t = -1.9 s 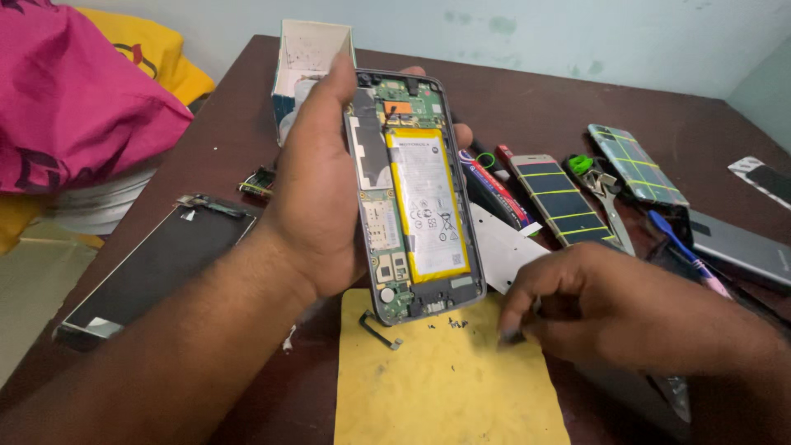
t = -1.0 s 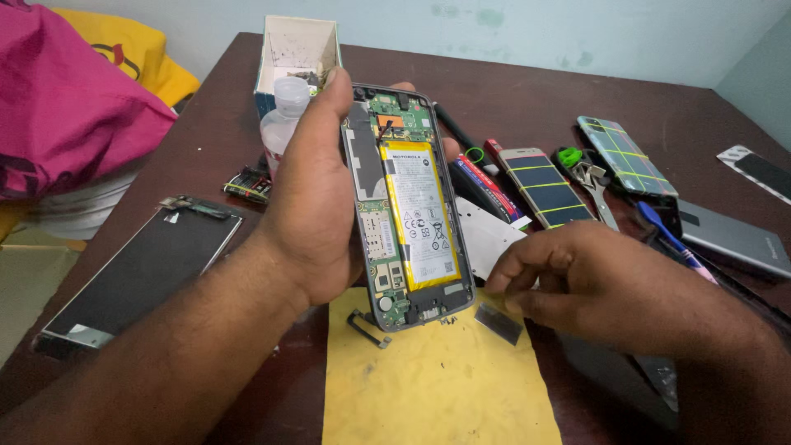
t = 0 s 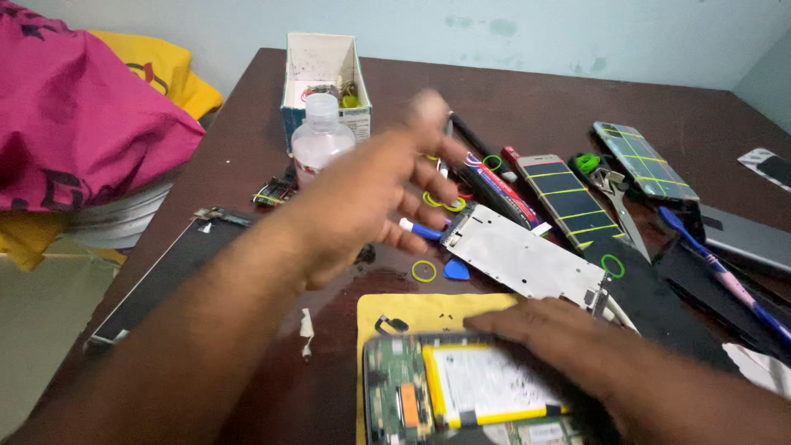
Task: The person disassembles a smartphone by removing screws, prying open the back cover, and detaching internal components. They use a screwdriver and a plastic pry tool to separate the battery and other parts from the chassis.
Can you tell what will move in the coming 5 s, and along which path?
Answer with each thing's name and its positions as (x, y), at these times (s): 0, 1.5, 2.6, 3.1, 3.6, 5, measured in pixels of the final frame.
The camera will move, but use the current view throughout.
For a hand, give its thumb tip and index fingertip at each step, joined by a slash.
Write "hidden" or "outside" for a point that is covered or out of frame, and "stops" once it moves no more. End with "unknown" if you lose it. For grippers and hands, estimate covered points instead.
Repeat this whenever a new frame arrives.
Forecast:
opened smartphone with yellow-edged battery: (484, 393) (467, 410) stops
blue plastic pry pick: (456, 269) (456, 269) (453, 270) (570, 286) outside outside
silver-white phone mid-frame: (524, 260) (509, 258) (551, 230) (538, 242) stops
left hand: (434, 99)/(470, 158) (401, 234)/(399, 224) (453, 278)/(451, 260) (556, 311)/(538, 297) (452, 392)/(468, 332) (462, 394)/(466, 356)
right hand: outside/(477, 320) (497, 306)/(513, 221) (531, 250)/(558, 205) (600, 288)/(591, 281) outside/(576, 426) outside

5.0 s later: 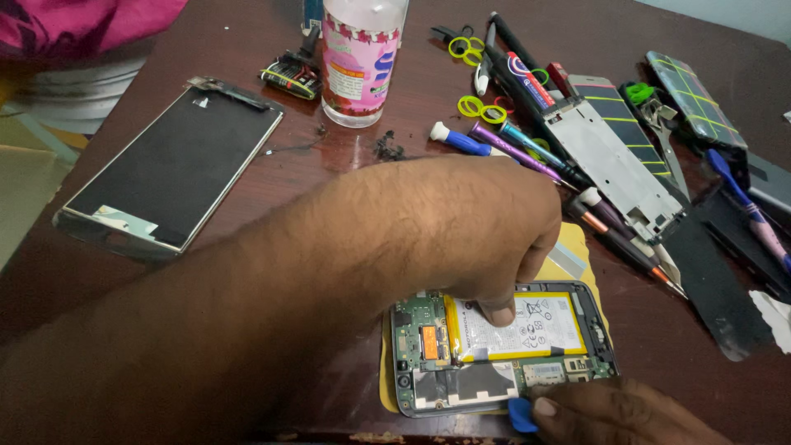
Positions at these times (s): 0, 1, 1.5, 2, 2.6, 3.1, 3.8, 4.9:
blue plastic pry pick: (523, 414) (532, 421) (531, 415) (530, 416) (526, 408) (524, 421) (523, 414) (536, 430)
left hand: (498, 332)/(505, 292) (498, 337)/(509, 296) (494, 334)/(508, 289) (496, 334)/(511, 292) (494, 336)/(510, 291) (493, 334)/(505, 293) (492, 339)/(503, 295) (516, 391)/(518, 393)
right hand: (551, 424)/(543, 391) (557, 432)/(542, 401) (553, 417)/(542, 401) (551, 423)/(540, 401) (559, 420)/(561, 408) (546, 417)/(544, 395) (552, 419)/(551, 403) (565, 429)/(560, 412)

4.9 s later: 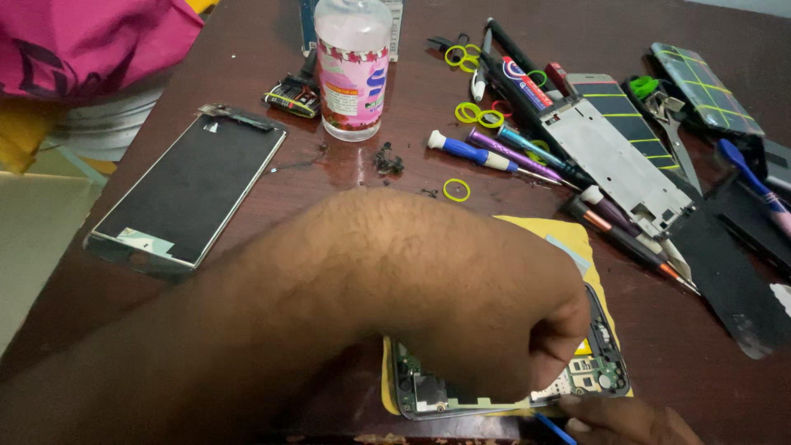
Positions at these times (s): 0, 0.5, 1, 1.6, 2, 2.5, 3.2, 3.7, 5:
blue plastic pry pick: (555, 429) (555, 424) (580, 425) (566, 421) (529, 406) (508, 408) (509, 404) (483, 401) hidden
left hand: (506, 380)/(510, 383) (484, 400)/(501, 387) (510, 383)/(510, 377) (511, 383)/(551, 368) (500, 338)/(547, 299) (485, 330)/(489, 261) stops
right hand: (583, 427)/(577, 410) (575, 433)/(582, 424) (586, 421)/(586, 409) (583, 409)/(585, 397) (549, 412)/(558, 405) (524, 416)/(526, 397) (526, 410)/(524, 387) (502, 408)/(500, 385) unknown

